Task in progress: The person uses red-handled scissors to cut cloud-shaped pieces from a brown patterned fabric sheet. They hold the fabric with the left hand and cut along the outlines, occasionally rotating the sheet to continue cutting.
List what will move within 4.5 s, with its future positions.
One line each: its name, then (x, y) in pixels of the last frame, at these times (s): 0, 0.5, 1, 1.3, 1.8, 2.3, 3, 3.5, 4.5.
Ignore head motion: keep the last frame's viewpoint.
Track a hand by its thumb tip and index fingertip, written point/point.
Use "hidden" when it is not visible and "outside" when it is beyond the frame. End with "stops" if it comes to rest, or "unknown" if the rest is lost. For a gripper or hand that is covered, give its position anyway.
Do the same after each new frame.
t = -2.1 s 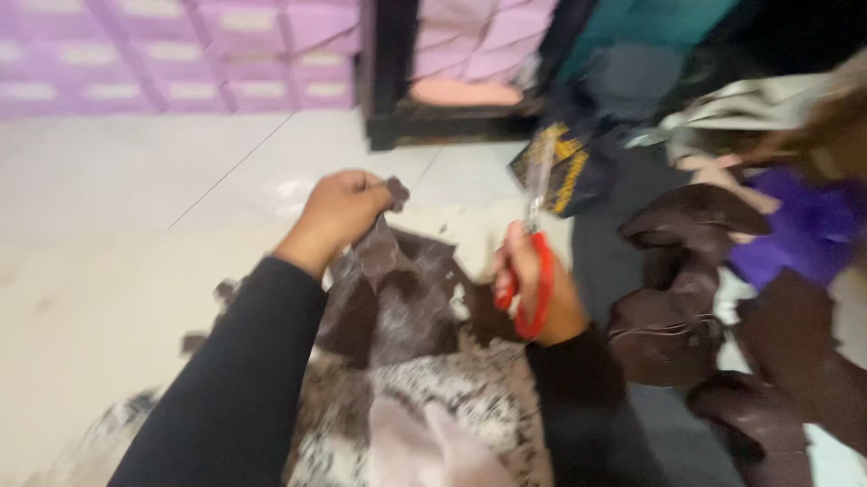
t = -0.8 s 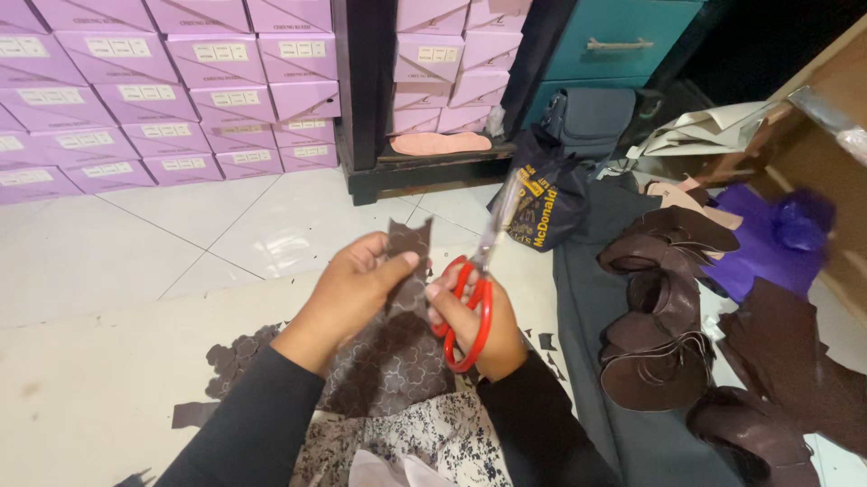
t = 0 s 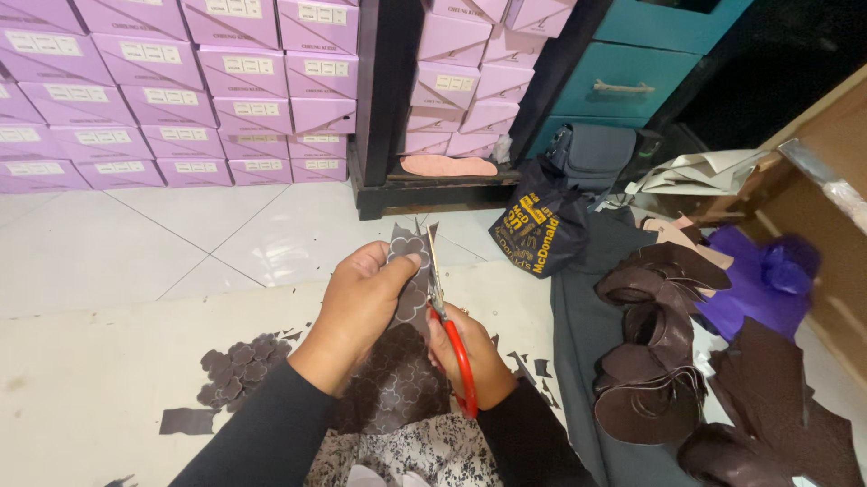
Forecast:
red-handled scissors: (438, 306) (430, 299) (432, 293) (434, 294) (431, 305) (434, 302) (437, 291) (436, 289) (441, 283)
brown patterned fabric strip: (410, 275) (400, 276) (396, 271) (392, 272) (379, 278) (375, 280) (401, 270) (399, 272) (411, 267)
left hand: (412, 258)/(420, 265) (405, 255)/(409, 267) (401, 248)/(406, 254) (398, 248)/(404, 253) (395, 257)/(395, 265) (390, 256)/(396, 262) (408, 248)/(410, 252) (408, 250)/(409, 253) (417, 242)/(419, 243)
right hand: (429, 322)/(423, 331) (420, 314)/(415, 333) (421, 307)/(422, 328) (422, 308)/(425, 329) (418, 319)/(422, 332) (422, 314)/(423, 332) (432, 303)/(427, 323) (429, 303)/(425, 324) (431, 291)/(423, 315)

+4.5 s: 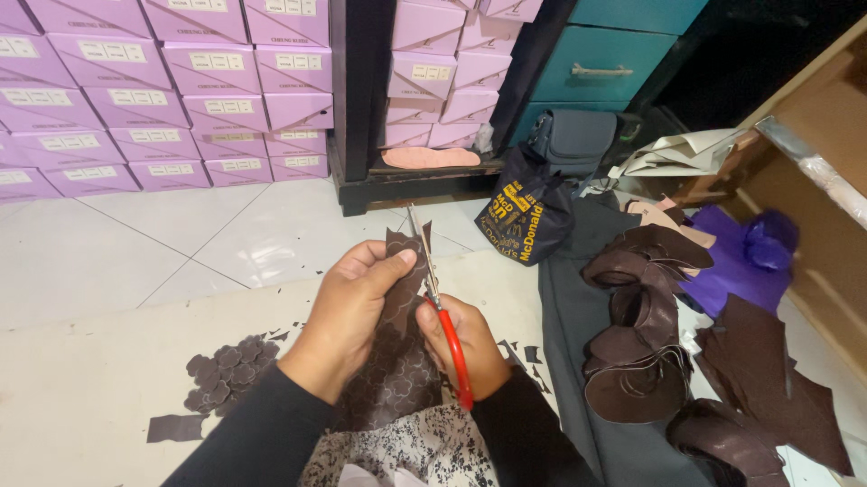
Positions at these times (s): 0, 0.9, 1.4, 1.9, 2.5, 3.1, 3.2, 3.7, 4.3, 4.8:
red-handled scissors: (433, 295) (433, 306) (437, 308) (461, 282) (441, 290) (447, 291) (464, 284) (434, 297) stops
brown patterned fabric strip: (402, 277) (389, 294) (388, 291) (421, 245) (390, 250) (383, 246) (385, 247) (375, 247) stops
left hand: (406, 254)/(409, 256) (398, 255)/(400, 268) (398, 257)/(401, 269) (442, 291)/(443, 273) (410, 254)/(410, 250) (406, 252)/(401, 246) (407, 254)/(403, 246) (409, 250)/(396, 251) (411, 250)/(403, 280) (410, 250)/(414, 261)
right hand: (423, 305)/(417, 329) (426, 318)/(425, 340) (430, 318)/(435, 345) (456, 288)/(438, 307) (431, 297)/(424, 322) (439, 293)/(433, 321) (452, 287)/(440, 313) (420, 310)/(420, 327) (421, 305)/(419, 323) (425, 306)/(425, 331)

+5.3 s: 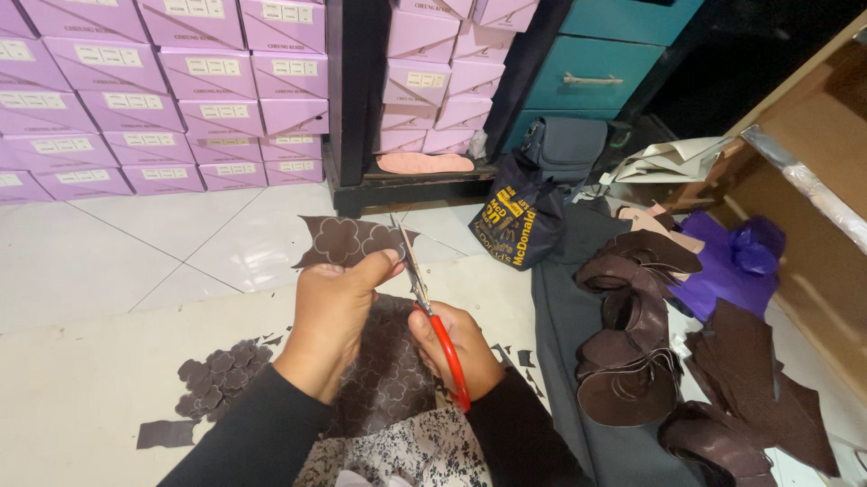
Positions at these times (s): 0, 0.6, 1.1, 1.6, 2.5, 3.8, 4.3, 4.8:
brown patterned fabric strip: (352, 243) (352, 239) (352, 240) (351, 242) (380, 260) (355, 254) (353, 251) (350, 245)
left hand: (389, 257)/(393, 267) (388, 261)/(380, 283) (385, 268)/(385, 284) (384, 265)/(382, 285) (407, 261)/(409, 268) (386, 255)/(389, 253) stops
right hand: (417, 313)/(420, 341) (412, 322)/(414, 341) (415, 321)/(416, 344) (414, 322)/(414, 342) (424, 300)/(413, 324) (413, 307)/(413, 337) (416, 309)/(417, 339) (418, 313)/(424, 343)

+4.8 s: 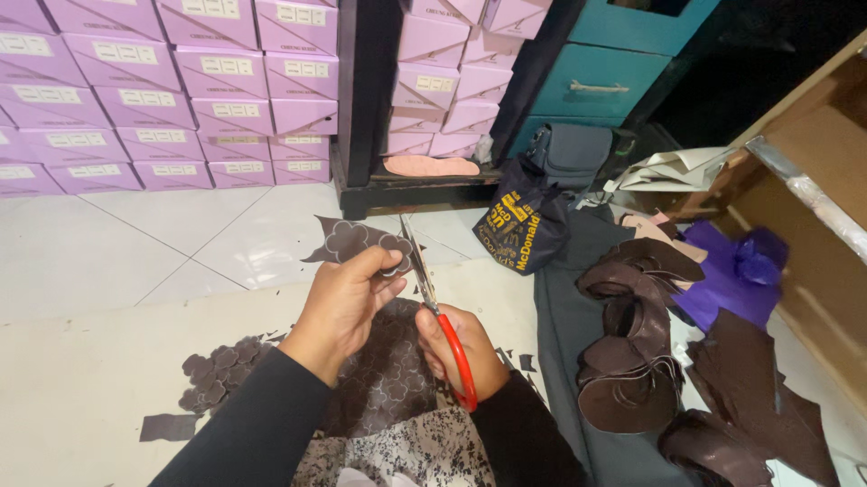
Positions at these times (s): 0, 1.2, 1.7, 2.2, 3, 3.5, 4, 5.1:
red-handled scissors: (432, 303) (453, 298) (449, 297) (426, 305) (429, 308) (434, 300) (435, 305) (432, 314)
brown patterned fabric strip: (358, 245) (382, 227) (403, 225) (403, 232) (404, 231) (422, 223) (429, 235) (427, 261)
left hand: (387, 252)/(394, 254) (407, 251)/(406, 248) (402, 252)/(404, 256) (401, 254)/(404, 263) (399, 253)/(400, 264) (404, 248)/(413, 255) (404, 257)/(410, 264) (398, 268)/(399, 278)
right hand: (423, 313)/(428, 343) (446, 298)/(440, 336) (443, 303)/(424, 327) (419, 315)/(412, 341) (421, 313)/(427, 347) (424, 308)/(427, 337) (427, 315)/(431, 340) (426, 325)/(432, 349)

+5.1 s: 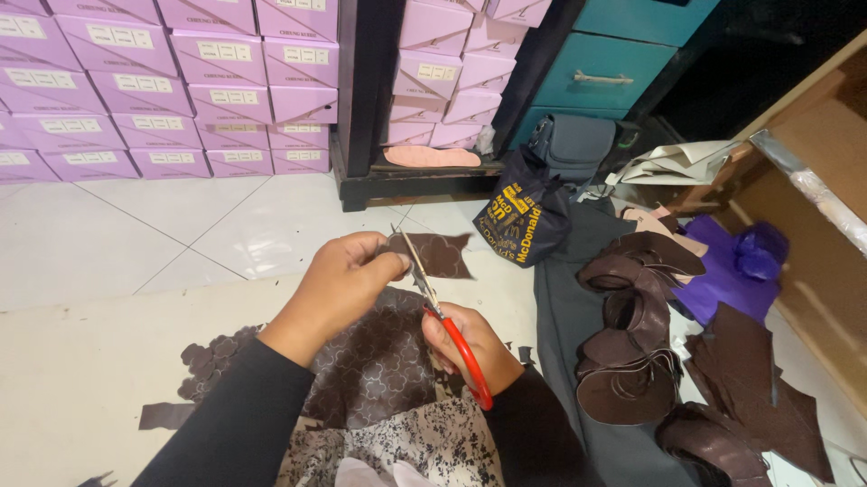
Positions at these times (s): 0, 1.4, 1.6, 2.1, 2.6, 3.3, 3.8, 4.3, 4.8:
brown patterned fabric strip: (429, 254) (438, 227) (440, 228) (432, 234) (431, 234) (423, 246) (435, 245) (421, 255) (438, 261)
left hand: (400, 261)/(402, 271) (421, 252)/(410, 257) (425, 254)/(417, 258) (416, 260)/(414, 260) (414, 258)/(416, 259) (401, 254)/(404, 255) (412, 256)/(416, 264) (399, 262)/(397, 273) (415, 255)/(418, 262)
right hand: (428, 318)/(434, 342) (433, 300)/(420, 317) (442, 302)/(424, 325) (436, 310)/(429, 327) (435, 308)/(432, 333) (427, 315)/(425, 337) (430, 305)/(430, 331) (427, 312)/(435, 340) (428, 307)/(428, 332)

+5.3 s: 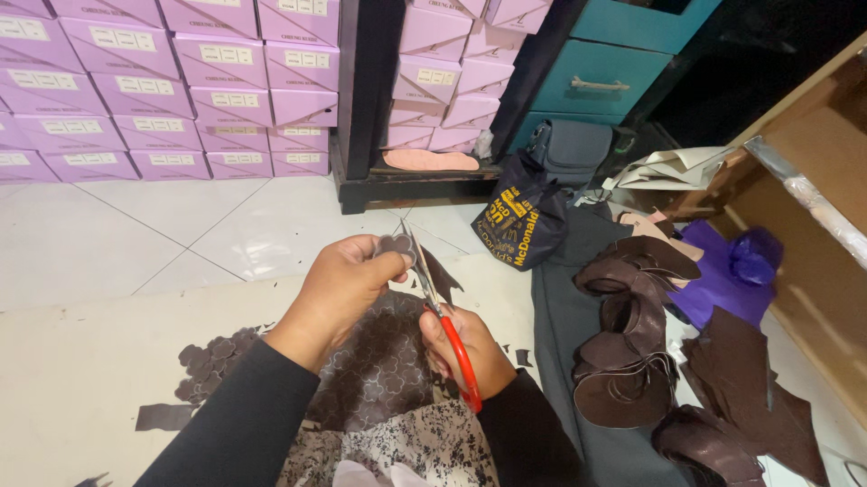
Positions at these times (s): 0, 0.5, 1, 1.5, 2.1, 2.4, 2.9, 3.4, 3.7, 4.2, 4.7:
red-handled scissors: (436, 306) (435, 304) (430, 310) (433, 311) (433, 304) (435, 299) (437, 298) (428, 305) (438, 302) (476, 277) (478, 273)
brown patterned fabric strip: (429, 272) (433, 277) (421, 282) (423, 284) (436, 281) (438, 275) (442, 268) (425, 276) (410, 287) (423, 293) (429, 292)
left hand: (405, 259)/(407, 264) (407, 260)/(408, 269) (400, 258)/(399, 271) (396, 262)/(397, 273) (410, 266)/(404, 270) (416, 259)/(409, 262) (416, 255)/(410, 261) (394, 253)/(391, 261) (390, 254)/(389, 262) (391, 269)/(387, 271) (336, 297)/(310, 268)
right hand: (426, 313)/(434, 341) (427, 313)/(431, 340) (422, 318)/(425, 341) (423, 319)/(426, 344) (430, 317)/(422, 342) (428, 310)/(426, 334) (427, 303)/(417, 327) (420, 312)/(427, 344) (432, 308)/(431, 339) (438, 300)/(457, 296) (443, 299)/(457, 295)

